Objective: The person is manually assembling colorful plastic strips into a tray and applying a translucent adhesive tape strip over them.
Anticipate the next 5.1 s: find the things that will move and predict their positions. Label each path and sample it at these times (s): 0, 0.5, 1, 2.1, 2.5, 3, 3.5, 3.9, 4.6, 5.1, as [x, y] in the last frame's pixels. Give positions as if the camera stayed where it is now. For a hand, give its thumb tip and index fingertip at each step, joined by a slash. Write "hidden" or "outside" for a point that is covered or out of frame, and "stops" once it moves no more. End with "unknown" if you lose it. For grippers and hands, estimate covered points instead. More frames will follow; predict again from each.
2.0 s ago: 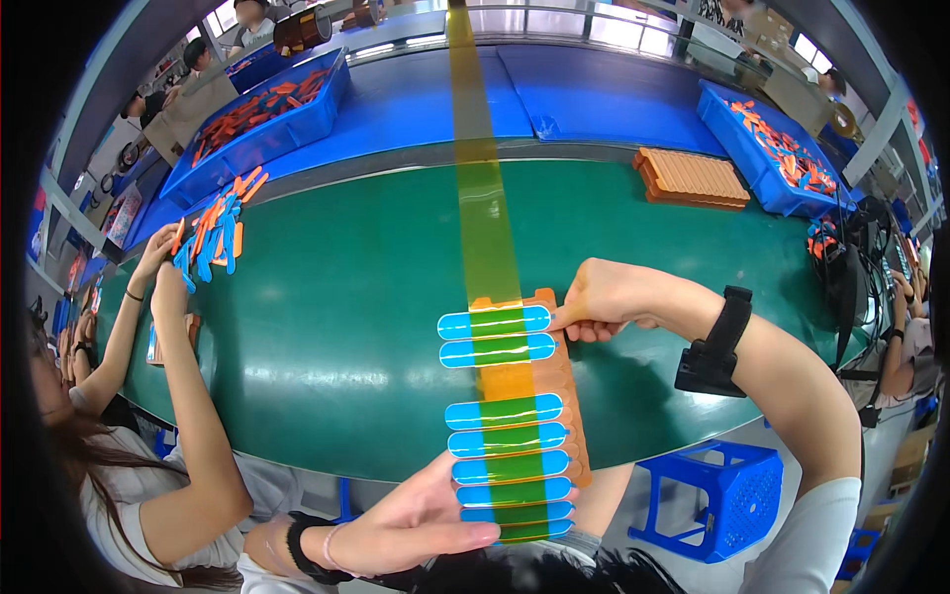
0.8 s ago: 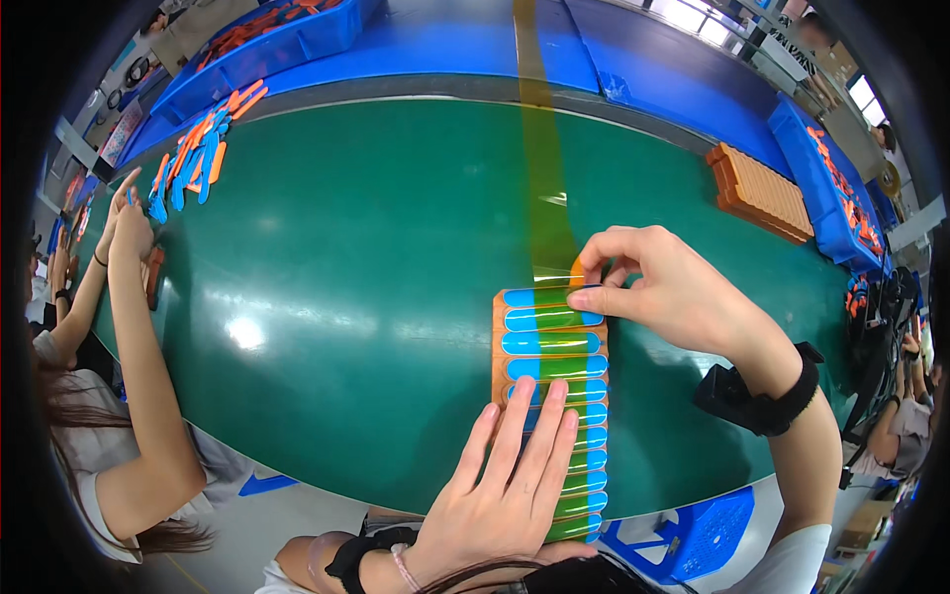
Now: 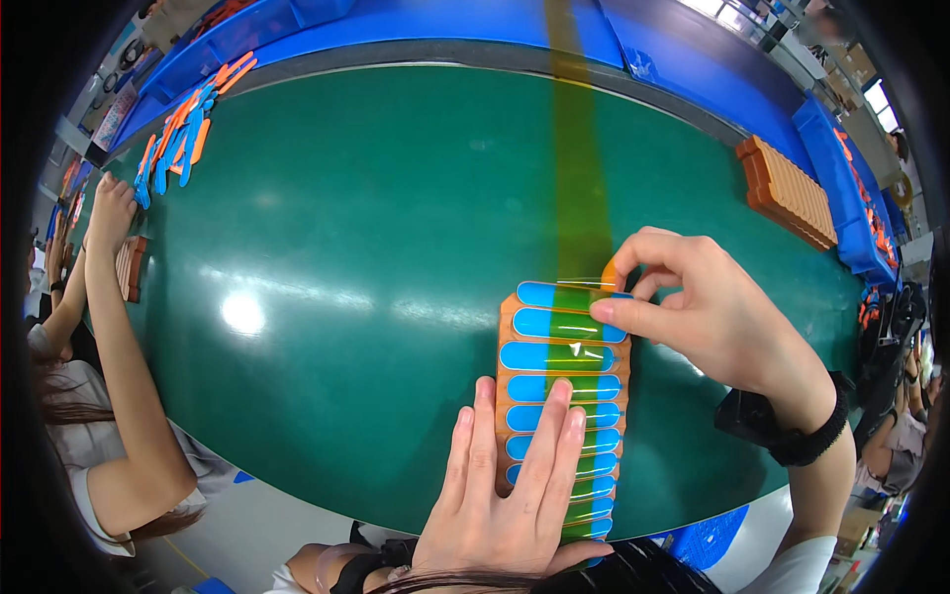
chain of blue plastic strips on yellow tape: [564, 383] [568, 385] [568, 382] [572, 379] [570, 381] [571, 384] [574, 378] [583, 392] hidden [566, 562]
pair of blue plastic strips: [570, 310] [572, 314] [573, 313] [573, 314] [572, 312] [573, 310] [573, 310] [583, 292] [583, 457] [573, 555]
left hand: [609, 540]/[571, 418] [567, 525]/[569, 425] [593, 522]/[598, 407] [598, 504]/[602, 405] [597, 505]/[602, 405] [597, 508]/[605, 409] [603, 509]/[609, 405] [544, 495]/[484, 347] [472, 532]/[459, 432] outside/[524, 554]
right hand: [605, 311]/[626, 301] [608, 315]/[630, 300] [608, 313]/[629, 297] [589, 366]/[619, 296] [571, 351]/[614, 288] [627, 299]/[623, 290] [617, 292]/[609, 298] [623, 251]/[597, 292] unknown

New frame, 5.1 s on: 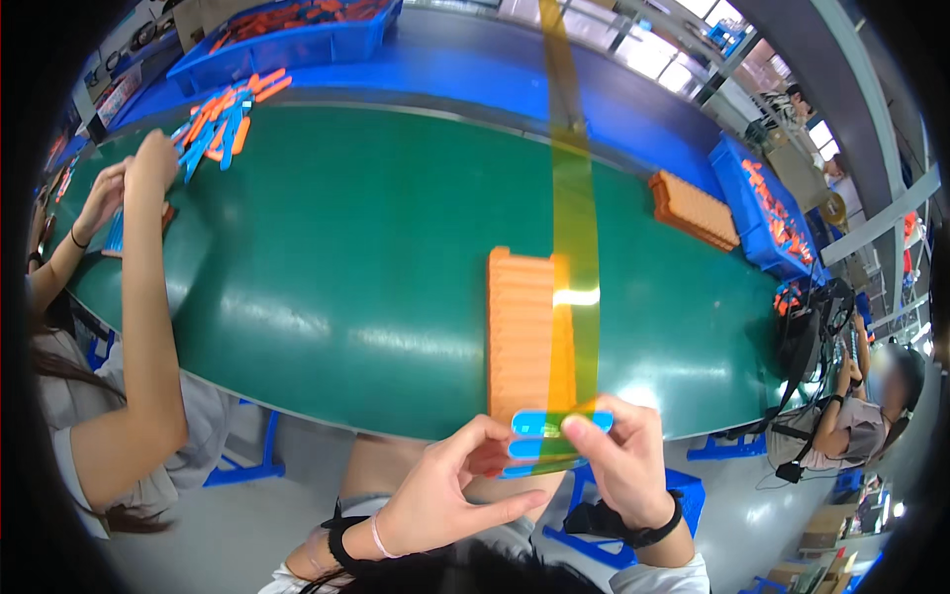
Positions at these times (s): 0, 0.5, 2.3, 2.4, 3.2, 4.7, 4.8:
chain of blue plastic strips on yellow tape: [552, 441] [519, 477] [487, 504] [485, 503] [471, 507] stops
pair of blue plastic strips: [557, 434] [519, 467] [581, 376] [574, 371] [541, 354] [529, 349] [531, 350]
left hand: [536, 504]/[518, 448] [519, 512]/[525, 482] [485, 510]/[490, 495] [484, 508]/[487, 493] [439, 499]/[446, 501] [445, 507]/[460, 501] [448, 508]/[463, 502]
right hand: [564, 421]/[558, 430] [560, 468]/[542, 452] [618, 382]/[616, 382] [612, 374]/[609, 374] [569, 351]/[586, 352] [541, 409]/[552, 359] [541, 407]/[552, 358]

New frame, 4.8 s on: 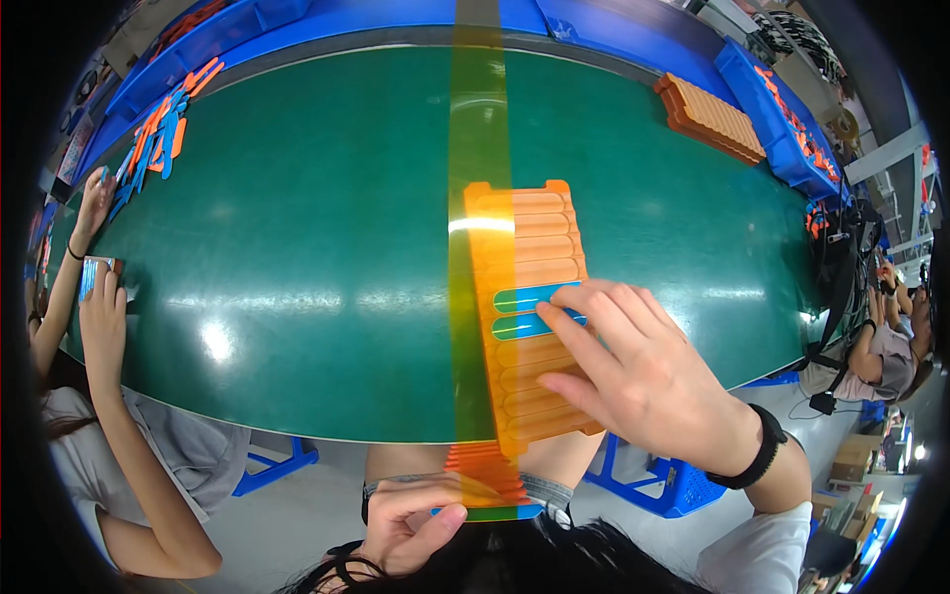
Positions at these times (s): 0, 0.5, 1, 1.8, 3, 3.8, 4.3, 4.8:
chain of blue plastic strips on yellow tape: [490, 511] [505, 511] [593, 457] [556, 374] [552, 364] [541, 368] [539, 367] [547, 366]
left hand: [459, 509]/[478, 499] [479, 514]/[492, 502] [559, 477]/[564, 452] [591, 483]/[569, 388] [558, 471]/[578, 350] [478, 424]/[541, 346] [501, 416]/[552, 305] [428, 419]/[466, 309]
right hand: [557, 381]/[564, 317] [556, 359]/[556, 317] [621, 229]/[591, 247] [546, 157]/[539, 177] [546, 155]/[539, 172] [539, 159]/[528, 175] [544, 160]/[533, 176] [574, 154]/[562, 171]

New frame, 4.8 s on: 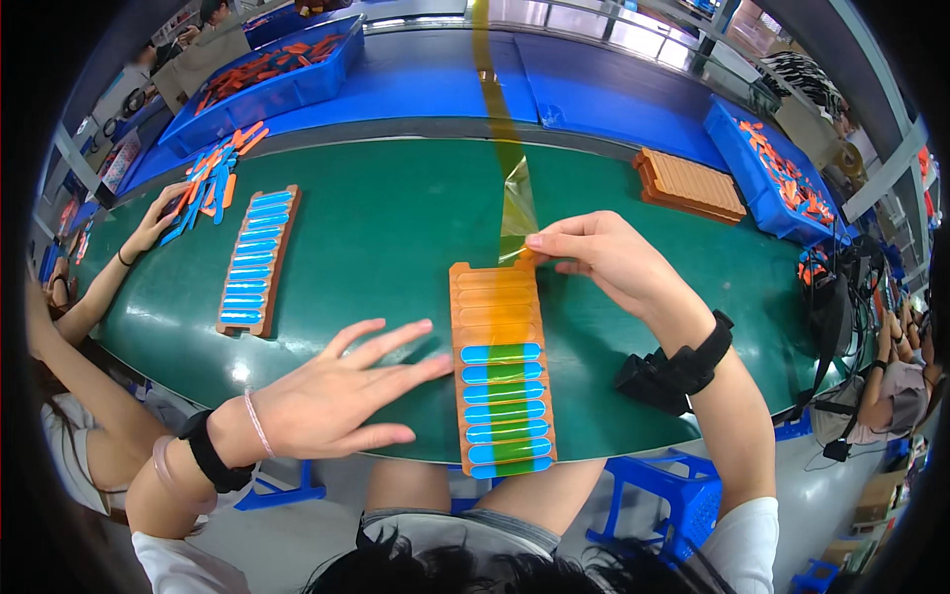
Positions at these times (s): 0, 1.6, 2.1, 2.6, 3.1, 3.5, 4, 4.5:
chain of blue plastic strips on yellow tape: [506, 408] [440, 508] [449, 483] [442, 486] [508, 480] [560, 454] [549, 451] [537, 445]
orange grooved tray: [502, 364] [492, 341] [559, 326] [474, 268] [433, 258] [445, 256] [384, 175] [316, 159]
pair of blue plastic strips: [502, 364] [454, 497] [462, 477] [454, 474] [516, 469] [560, 446] [546, 445] [536, 441]
left hand: [406, 438]/[441, 358] [395, 501]/[440, 477] [415, 492]/[454, 467] [408, 469]/[437, 454] [486, 525]/[509, 482] [461, 304]/[526, 248] [399, 216]/[452, 134] [346, 172]/[369, 133]
right hand: [529, 238]/[524, 251] [492, 408]/[511, 296] [592, 407]/[619, 296] [513, 333]/[538, 228] [537, 449]/[507, 435] [577, 448]/[556, 414] [569, 442]/[548, 406] [562, 434]/[544, 402]

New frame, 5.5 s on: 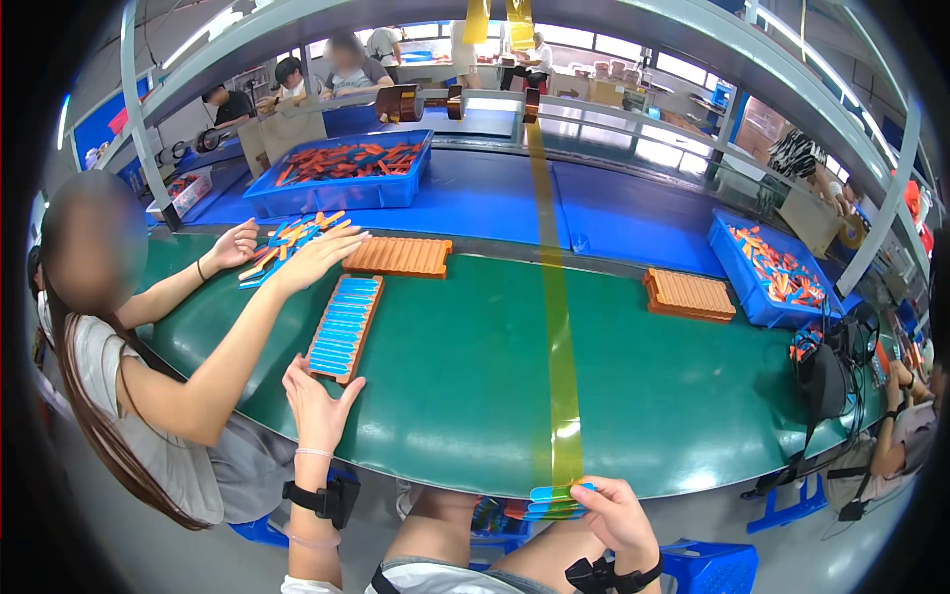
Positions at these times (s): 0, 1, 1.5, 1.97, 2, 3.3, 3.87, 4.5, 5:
chain of blue plastic strips on yellow tape: [558, 500] [533, 525] [509, 540] [511, 537] [511, 537] [509, 507] stops
orange grooved tray: [344, 327] [489, 420] [516, 447] stops
pair of blue plastic strips: [560, 499] [538, 525] [510, 545] [514, 546] [514, 546] hidden hidden hidden hidden
left hand: [357, 384]/[303, 362] [478, 502]/[439, 433] [476, 543]/[472, 484] [475, 537]/[478, 485] [474, 534]/[479, 486] [436, 414]/[491, 408] [494, 328]/[501, 308] [500, 424]/[496, 329] [523, 304]/[507, 307]
right hand: [578, 490]/[560, 489] [547, 526]/[542, 523] [527, 541]/[548, 514] [533, 534]/[560, 531] [532, 533]/[561, 531] [524, 514]/[549, 504] [516, 510]/[545, 499] stops

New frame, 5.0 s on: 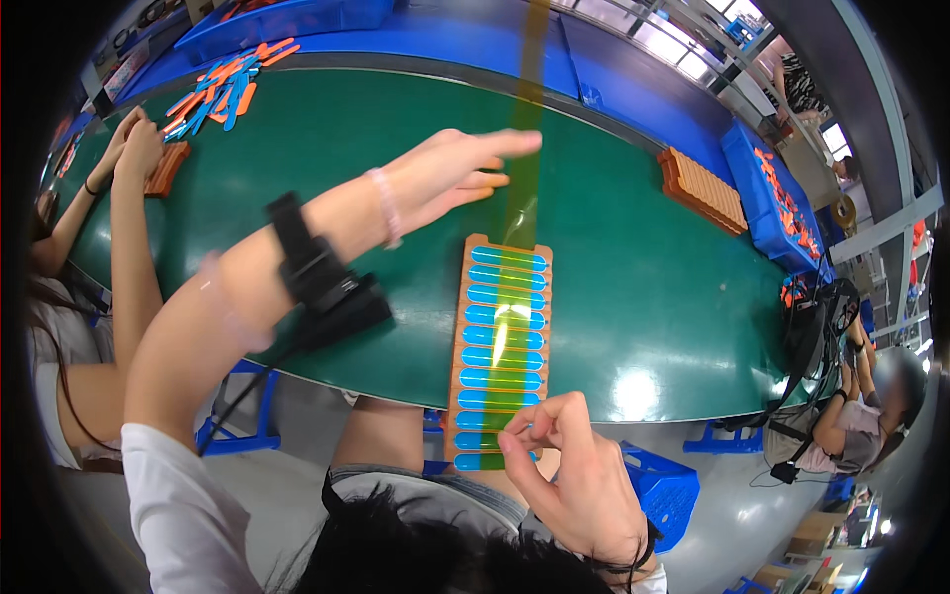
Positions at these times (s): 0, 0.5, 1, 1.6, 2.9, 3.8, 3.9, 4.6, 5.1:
chain of blue plastic strips on yellow tape: [496, 440] [507, 382] [525, 336] [608, 329] stops
orange grooved tray: [502, 346] [502, 346] [502, 346] [497, 351] [339, 81] stops
left hand: [529, 145]/[495, 151] [546, 159]/[544, 170] [583, 88]/[589, 107] [485, 354]/[546, 353] unknown
right hand: [502, 448]/[536, 430] [508, 325]/[540, 313] [595, 190]/[601, 191] [644, 359]/[641, 312] [640, 339]/[659, 314] [640, 345]/[660, 321] [640, 346]/[659, 321] [646, 340]/[662, 314] [691, 360]/[722, 310]

